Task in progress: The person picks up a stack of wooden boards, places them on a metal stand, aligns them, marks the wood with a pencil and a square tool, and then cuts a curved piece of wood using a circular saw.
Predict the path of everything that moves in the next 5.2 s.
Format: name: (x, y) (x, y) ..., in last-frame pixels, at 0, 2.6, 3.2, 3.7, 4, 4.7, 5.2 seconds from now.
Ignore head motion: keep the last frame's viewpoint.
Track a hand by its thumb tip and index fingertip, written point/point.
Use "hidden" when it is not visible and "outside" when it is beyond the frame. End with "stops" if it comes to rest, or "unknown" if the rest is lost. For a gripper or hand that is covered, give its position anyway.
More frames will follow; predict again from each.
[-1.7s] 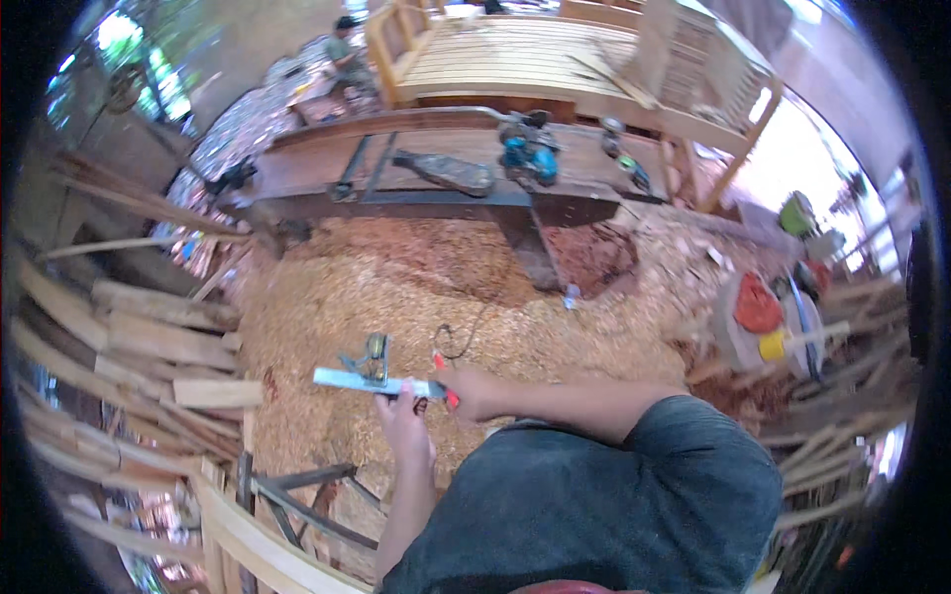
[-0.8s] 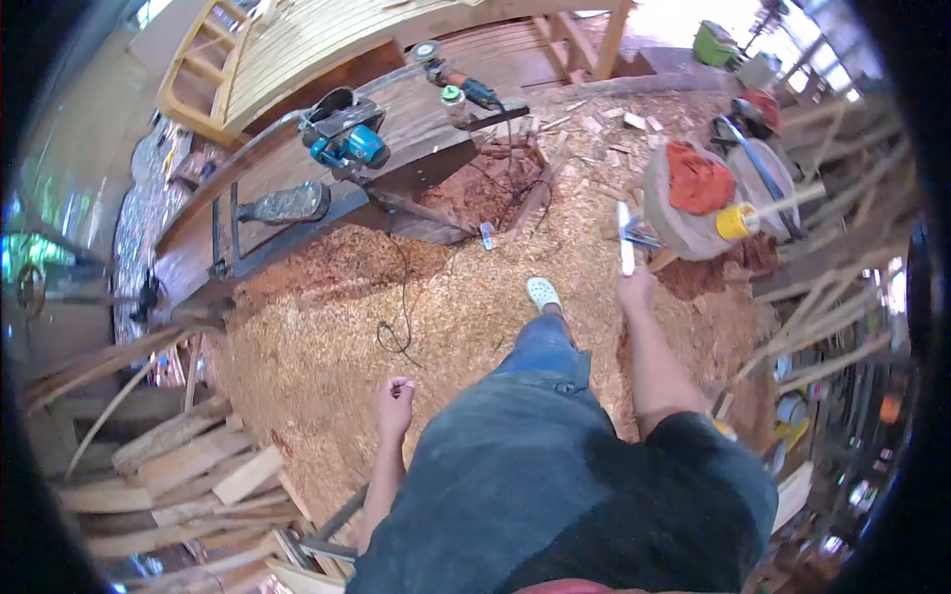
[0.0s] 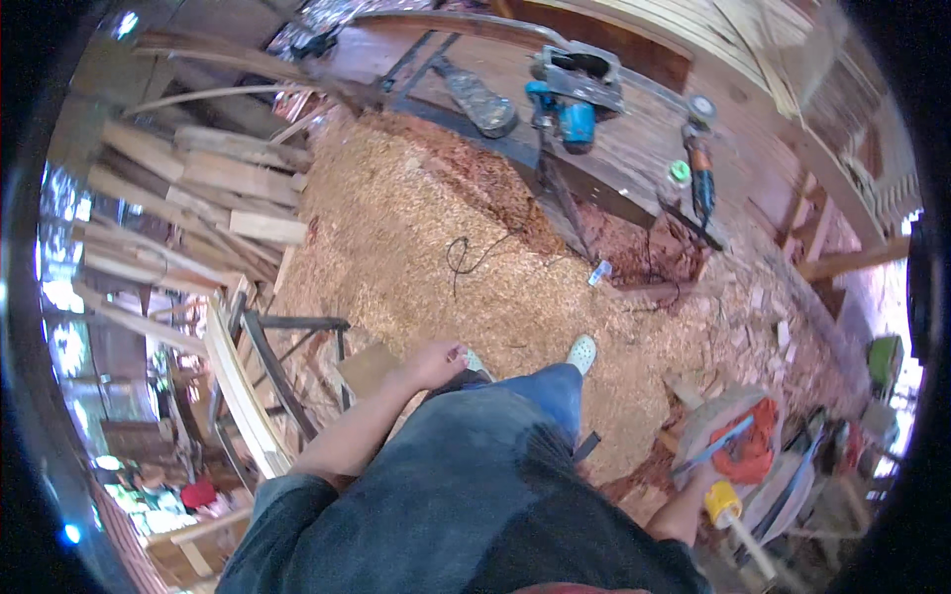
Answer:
blue circular saw: (574, 98) (574, 98) (574, 98) (581, 124) (572, 120) (422, 219) (367, 292)
left hand: (461, 367)/(457, 359) (386, 398)/(388, 400) (395, 329)/(396, 332) (425, 347)/(426, 355) (443, 372)/(447, 381) (393, 404)/(394, 402) (308, 490)/(298, 493)
right hand: (695, 429)/(697, 440) (116, 370)/(112, 326) (497, 156)/(504, 150) (567, 113)/(573, 110) (560, 109)/(567, 106) (441, 228)/(442, 210) (388, 293)/(388, 281)

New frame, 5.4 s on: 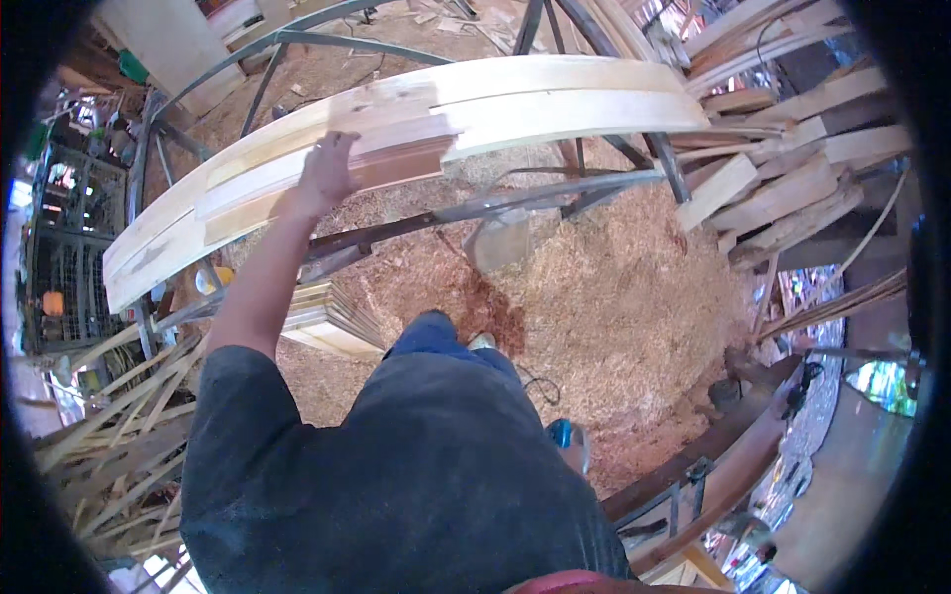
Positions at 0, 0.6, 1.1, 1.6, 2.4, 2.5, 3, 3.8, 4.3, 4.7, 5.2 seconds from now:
blue circular saw: (565, 438) (534, 442) (473, 428) (508, 433) (685, 410) (695, 399) (734, 319) (756, 211) (754, 246) (751, 242) (754, 227)
narrow pale wooden board: (315, 165) (334, 156) (369, 152) (485, 116) (658, 115) (660, 112) (659, 110) (664, 110) (668, 108) (654, 112) (650, 115)
left hand: (353, 176)/(355, 135) (351, 175)/(352, 152) (362, 167)/(365, 145) (504, 129)/(508, 103) (674, 126)/(673, 113) (676, 124)/(675, 111) (683, 122)/(677, 105) (707, 130)/(702, 118) (713, 130)/(708, 122) (714, 133)/(710, 128) (632, 104)/(630, 92)
right hand: (551, 440)/(562, 434) (511, 452)/(523, 454) (452, 428)/(464, 434) (494, 424)/(505, 425) (673, 404)/(678, 406) (682, 396)/(685, 400) (732, 319)/(735, 316) (754, 226)/(752, 229) (755, 259)/(754, 263) (755, 259)/(755, 257) (756, 243)/(755, 242)

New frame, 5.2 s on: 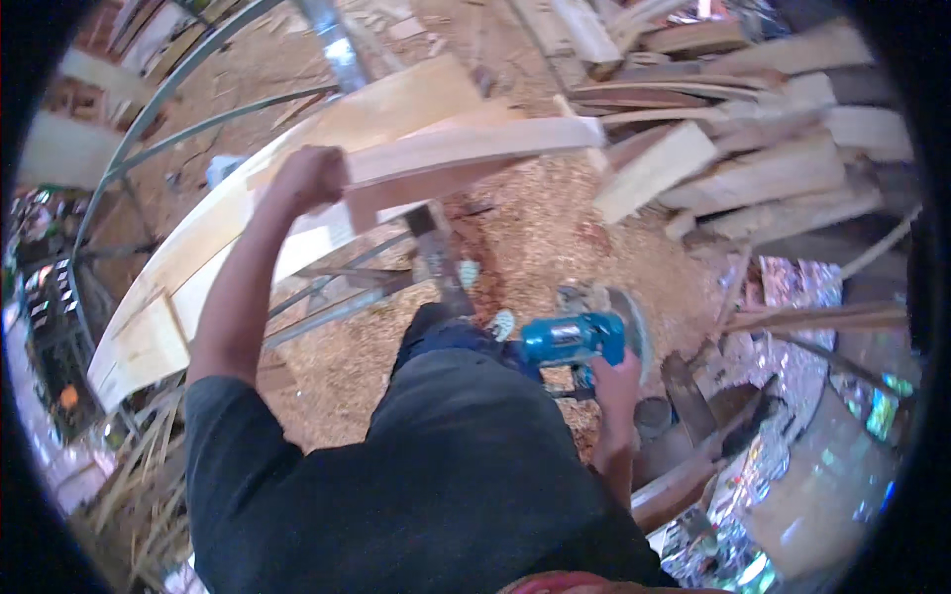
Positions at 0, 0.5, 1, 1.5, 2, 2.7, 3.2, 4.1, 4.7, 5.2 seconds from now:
blue circular saw: (587, 340) (594, 251) (568, 212) (564, 208) (564, 208) (564, 207) (563, 202) (560, 194) (557, 187) (557, 178)
narrow pale wooden board: (423, 151) (431, 143) (450, 147) (451, 144) (455, 146) (455, 147) (453, 152) stops
left hand: (335, 193)/(337, 167) (344, 191)/(355, 146) (432, 175)/(435, 136) (433, 160)/(432, 134) (432, 169)/(433, 142) (428, 166)/(433, 140) (427, 168)/(433, 140) (427, 171)/(433, 143) stops
right hand: (596, 356)/(601, 347) (602, 293)/(612, 281) (576, 251)/(588, 236) (576, 246)/(587, 229) (580, 244)/(592, 226) (575, 247)/(587, 231) (572, 249)/(586, 230) (571, 240)/(584, 221) (568, 231)/(581, 212) (570, 222)/(583, 202)

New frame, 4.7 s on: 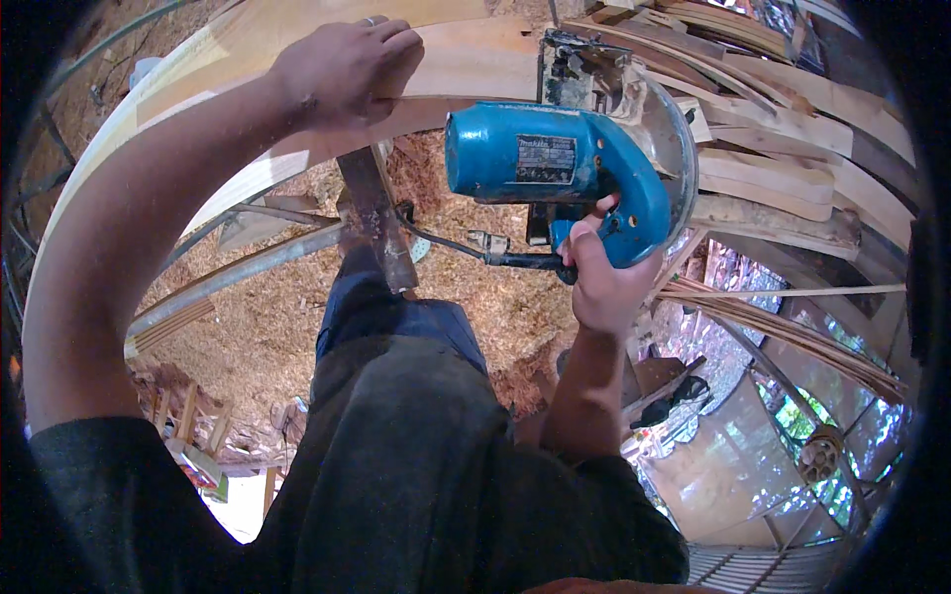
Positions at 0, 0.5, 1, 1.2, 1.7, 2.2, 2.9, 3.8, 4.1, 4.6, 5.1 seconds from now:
blue circular saw: (576, 156) (581, 144) (580, 132) (579, 126) (578, 206) (541, 375) (550, 372) (556, 369) (554, 363) (580, 289) (577, 180)
narrow pale wooden board: (428, 71) (431, 73) (431, 78) (429, 80) (407, 69) (400, 48) outside (353, 44) (346, 46) (406, 51) (414, 52)
left hand: (380, 91)/(396, 56) (384, 92)/(400, 56) (385, 97)/(404, 60) (386, 102)/(406, 61) (383, 93)/(397, 49) (395, 69)/(384, 40) (426, 19)/outside (263, 44)/(279, 63) (273, 53)/(283, 87) (377, 79)/(393, 14) (380, 80)/(391, 37)
right hand: (579, 222)/(601, 199) (584, 212)/(607, 188) (585, 201)/(608, 177) (586, 193)/(607, 166) (584, 265)/(596, 255) (541, 393)/(549, 383) (548, 393)/(558, 385) (557, 389)/(568, 378) (557, 382)/(566, 371) (578, 339)/(596, 318) (577, 240)/(589, 219)

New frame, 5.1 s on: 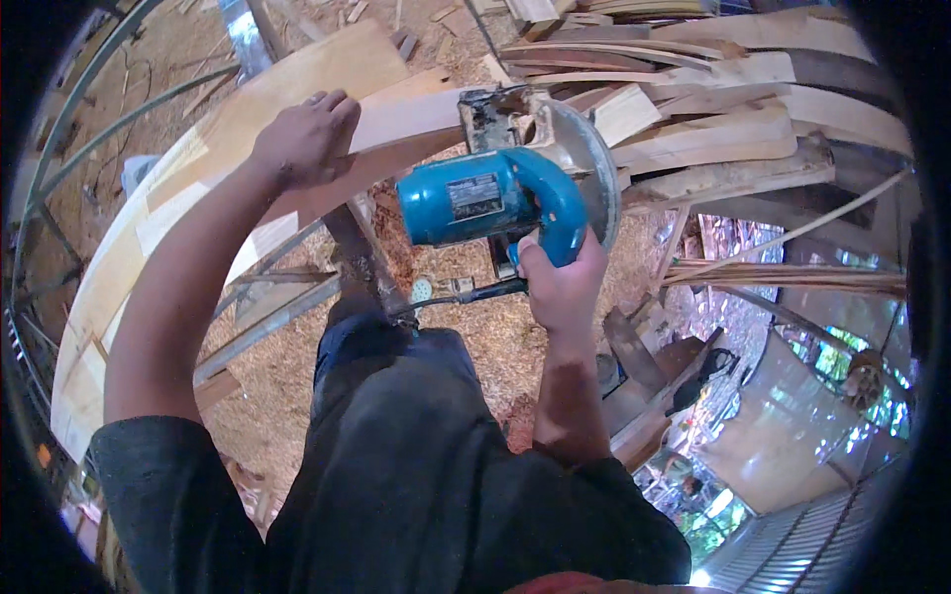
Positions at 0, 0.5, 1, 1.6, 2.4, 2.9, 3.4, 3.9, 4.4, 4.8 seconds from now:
blue circular saw: (513, 193) (504, 188) (505, 186) (502, 184) (501, 181) (501, 178) (498, 174) (496, 166) (493, 157) (492, 150)
narrow pale wooden board: (364, 125) (317, 141) (316, 136) (299, 139) (285, 140) (278, 151) (284, 156) (284, 158) (265, 159) (256, 154)
right hand: (525, 242)/(533, 222) (522, 240)/(533, 213) (521, 239)/(534, 215) (518, 240)/(532, 214) (516, 237)/(531, 213) (516, 236)/(531, 213) (516, 232)/(531, 206) (515, 224)/(530, 198) (515, 213)/(530, 185) (517, 204)/(529, 174)

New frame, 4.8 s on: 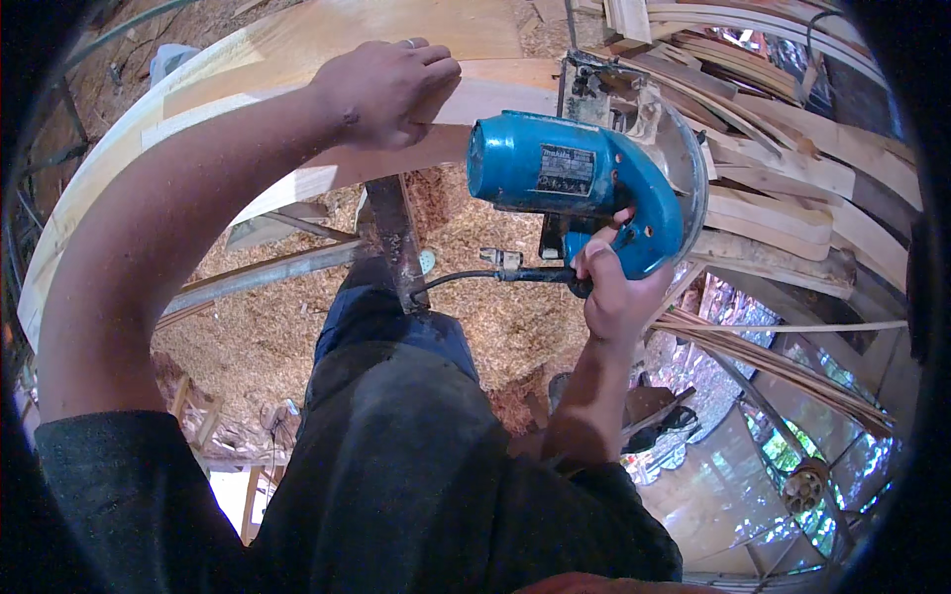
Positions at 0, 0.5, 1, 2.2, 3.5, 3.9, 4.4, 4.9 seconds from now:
blue circular saw: (591, 169) (593, 158) (569, 271) (363, 514) (336, 537) (338, 514) hidden hidden
narrow pale wooden board: (458, 102) (454, 108) (428, 78) hidden (415, 25) stops
left hand: (418, 118)/(439, 80) (419, 116)/(434, 86) (410, 112)/(424, 65) (435, 414)/(448, 404) (334, 465)/(338, 456) (261, 413)/(259, 403) (281, 440)/(284, 426) (149, 334)/(149, 325)
right hand: (598, 238)/(620, 212) (600, 219)/(619, 184) (556, 324)/(586, 284) (373, 522)/(377, 517) (336, 532)/(339, 529) (332, 510)/(336, 510) (339, 507)/(346, 508) (323, 453)/(332, 447)

